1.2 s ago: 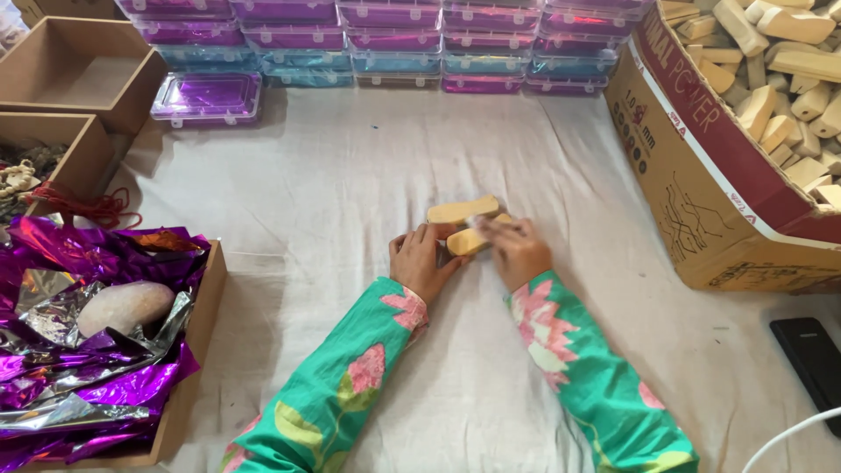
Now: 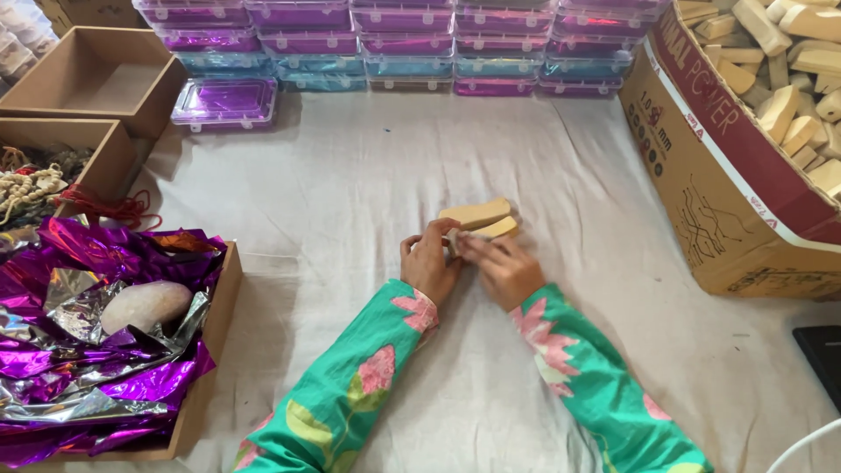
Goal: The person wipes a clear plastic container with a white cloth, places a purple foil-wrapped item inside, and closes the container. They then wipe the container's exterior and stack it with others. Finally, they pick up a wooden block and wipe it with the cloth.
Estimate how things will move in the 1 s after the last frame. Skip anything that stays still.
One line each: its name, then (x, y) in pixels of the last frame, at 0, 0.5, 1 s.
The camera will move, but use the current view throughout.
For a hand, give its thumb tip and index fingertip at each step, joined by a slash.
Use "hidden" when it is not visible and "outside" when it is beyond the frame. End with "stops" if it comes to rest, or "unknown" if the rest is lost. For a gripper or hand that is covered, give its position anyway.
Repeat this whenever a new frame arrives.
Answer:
small white cloth: (455, 240) (490, 233) (503, 222)
right hand: (487, 263)/(465, 243) (500, 253)/(479, 238) (515, 245)/(499, 226)

